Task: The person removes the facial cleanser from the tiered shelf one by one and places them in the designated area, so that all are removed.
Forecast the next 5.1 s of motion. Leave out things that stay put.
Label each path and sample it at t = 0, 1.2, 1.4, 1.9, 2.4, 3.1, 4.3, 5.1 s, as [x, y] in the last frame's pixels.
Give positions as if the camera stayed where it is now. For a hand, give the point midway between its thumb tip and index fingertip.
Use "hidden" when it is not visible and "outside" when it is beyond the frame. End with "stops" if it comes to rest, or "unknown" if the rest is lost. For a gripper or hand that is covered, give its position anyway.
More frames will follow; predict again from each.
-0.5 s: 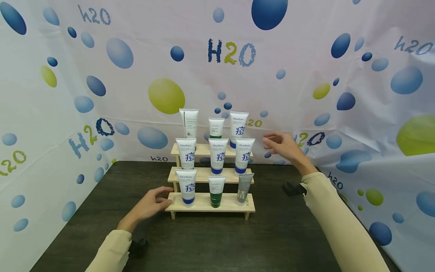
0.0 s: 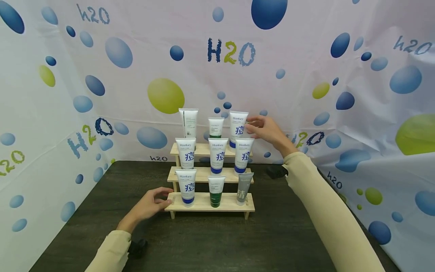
white tube with blue band: [237, 130] [245, 125] [250, 123] [264, 129] [268, 144] [267, 159] [265, 179] [263, 183]
right hand: [246, 123] [248, 120] [254, 117] [267, 120] [271, 135] [270, 149] [267, 169] [267, 172]

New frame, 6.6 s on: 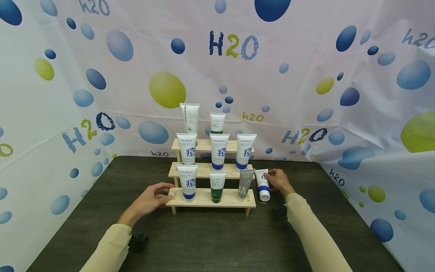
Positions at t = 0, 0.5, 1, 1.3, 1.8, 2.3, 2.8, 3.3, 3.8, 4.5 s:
right hand: [266, 175] [265, 173] [264, 174] [265, 173] [270, 156] [263, 131] [245, 115] [226, 116] [218, 119] [221, 121]

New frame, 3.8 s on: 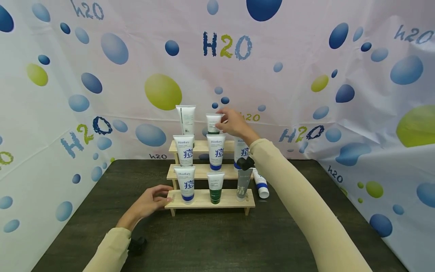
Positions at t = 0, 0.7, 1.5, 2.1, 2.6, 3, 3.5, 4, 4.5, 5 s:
small white and green tube: [213, 128] [215, 129] [230, 109] [248, 99] [262, 107] [271, 121] [274, 138] [277, 150] [277, 163] [278, 175]
right hand: [214, 120] [217, 122] [235, 100] [254, 89] [268, 94] [276, 108] [278, 127] [281, 140] [280, 153] [281, 166]

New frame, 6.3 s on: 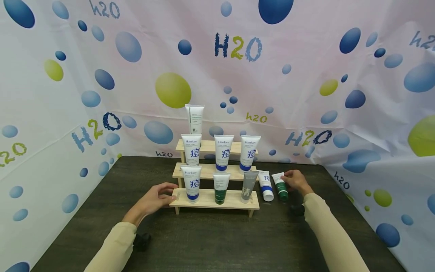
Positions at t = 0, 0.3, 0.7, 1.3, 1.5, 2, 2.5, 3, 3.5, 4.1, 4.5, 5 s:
right hand: [284, 177] [284, 177] [284, 177] [283, 178] [284, 177] [288, 154] [277, 128] [262, 116] [236, 115] [212, 116] [203, 116] [197, 119]

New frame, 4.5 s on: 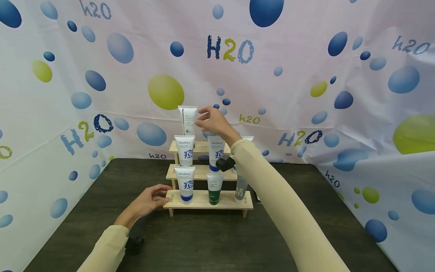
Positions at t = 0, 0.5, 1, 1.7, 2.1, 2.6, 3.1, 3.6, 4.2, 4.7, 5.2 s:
tall white tube with green cap: [188, 125] [189, 125] [190, 125] [193, 111] [199, 102] [207, 106] [221, 116] [246, 122] [264, 130] [271, 140] [282, 152]
right hand: [196, 118] [191, 120] [191, 122] [194, 104] [200, 93] [207, 95] [222, 104] [248, 111] [266, 119] [273, 131] [283, 143]

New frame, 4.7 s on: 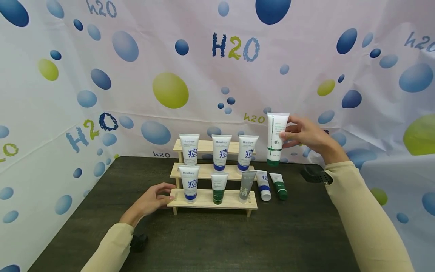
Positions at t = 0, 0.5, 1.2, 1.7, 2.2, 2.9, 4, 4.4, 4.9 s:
tall white tube with green cap: [276, 139] [286, 151] [293, 165] [296, 174] [297, 181] [296, 180] [294, 187] stops
right hand: [278, 130] [287, 142] [295, 156] [298, 164] [299, 172] [300, 171] [298, 178] stops

